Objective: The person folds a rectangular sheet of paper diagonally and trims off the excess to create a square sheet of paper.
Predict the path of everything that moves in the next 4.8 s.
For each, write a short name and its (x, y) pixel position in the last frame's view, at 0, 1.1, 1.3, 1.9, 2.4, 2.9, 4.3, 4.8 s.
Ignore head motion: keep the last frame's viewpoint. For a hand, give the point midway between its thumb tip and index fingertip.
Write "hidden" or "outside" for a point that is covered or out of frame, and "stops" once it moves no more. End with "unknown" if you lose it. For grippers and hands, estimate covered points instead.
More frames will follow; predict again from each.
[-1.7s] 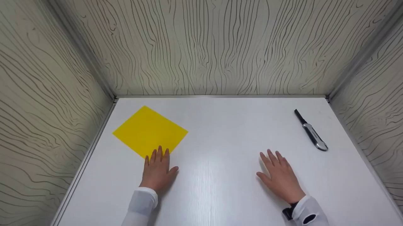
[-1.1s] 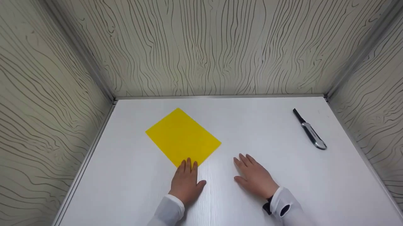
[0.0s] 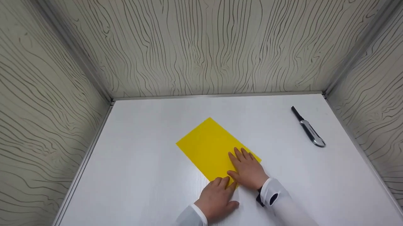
yellow sheet of paper: (217, 151) (223, 163) (222, 163) (223, 164) (223, 164) (223, 162) (218, 151) (217, 152)
left hand: (243, 198) (219, 180) (219, 180) (221, 181) (220, 180) (215, 175) (211, 167) (211, 166)
right hand: (234, 168) (246, 180) (246, 181) (247, 184) (247, 182) (254, 174) (261, 165) (261, 166)

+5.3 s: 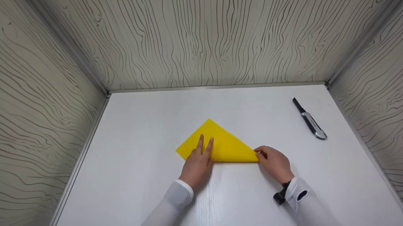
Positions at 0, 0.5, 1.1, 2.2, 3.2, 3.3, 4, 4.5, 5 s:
left hand: (218, 154) (231, 169) stops

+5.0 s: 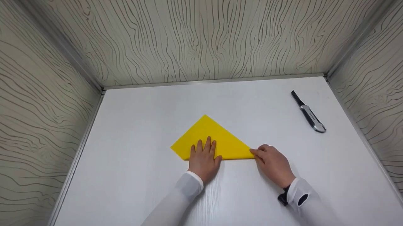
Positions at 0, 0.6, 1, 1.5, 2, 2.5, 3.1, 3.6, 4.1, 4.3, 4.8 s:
right hand: (257, 159) (261, 159) (261, 160) (255, 163) (255, 163) (237, 166) (227, 172) stops

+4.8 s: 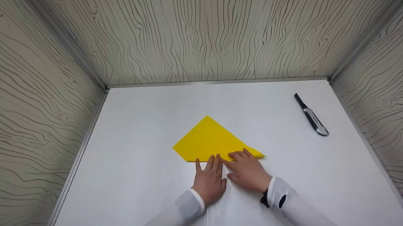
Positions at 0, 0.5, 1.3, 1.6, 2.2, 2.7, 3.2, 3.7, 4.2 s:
right hand: (230, 172) (230, 173) (230, 174) (230, 174) (232, 174) (236, 173) (240, 173) (248, 173) (257, 172)

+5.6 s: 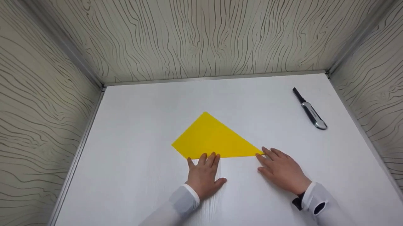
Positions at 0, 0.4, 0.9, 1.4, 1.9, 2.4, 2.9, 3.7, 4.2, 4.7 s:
right hand: (263, 168) (262, 168) (267, 166) (268, 166) (269, 167) (269, 168) (270, 168) (270, 164) (260, 157) (258, 155)

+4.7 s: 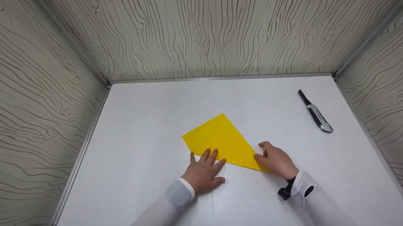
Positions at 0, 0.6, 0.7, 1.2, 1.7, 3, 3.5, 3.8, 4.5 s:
yellow sheet of paper: (222, 143) (227, 147) (228, 148) (230, 151) (231, 151) (230, 150) stops
right hand: (261, 156) (255, 152) (255, 152) (253, 156) (253, 157) (252, 156) (253, 154) stops

